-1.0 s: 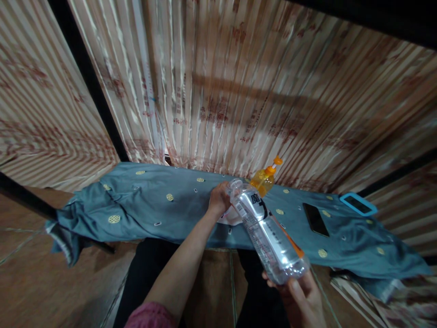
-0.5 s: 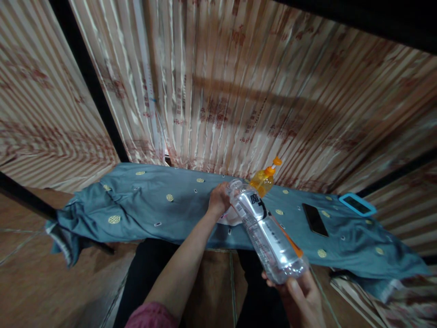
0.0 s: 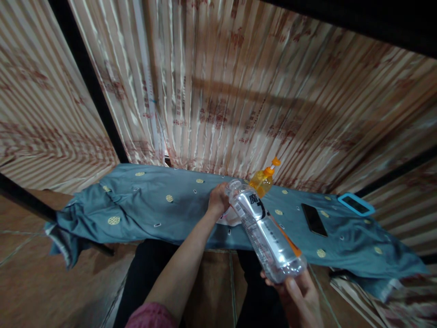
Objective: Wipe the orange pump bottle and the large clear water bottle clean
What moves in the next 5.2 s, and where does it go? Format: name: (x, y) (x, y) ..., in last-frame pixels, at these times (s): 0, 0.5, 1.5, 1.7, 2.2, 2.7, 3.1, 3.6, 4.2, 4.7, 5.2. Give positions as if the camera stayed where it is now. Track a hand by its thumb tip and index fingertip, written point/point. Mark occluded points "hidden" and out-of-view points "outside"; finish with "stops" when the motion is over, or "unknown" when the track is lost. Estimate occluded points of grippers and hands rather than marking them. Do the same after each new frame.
right hand: (286, 270)/(281, 255) (285, 272)/(280, 257) (276, 270)/(278, 255) stops

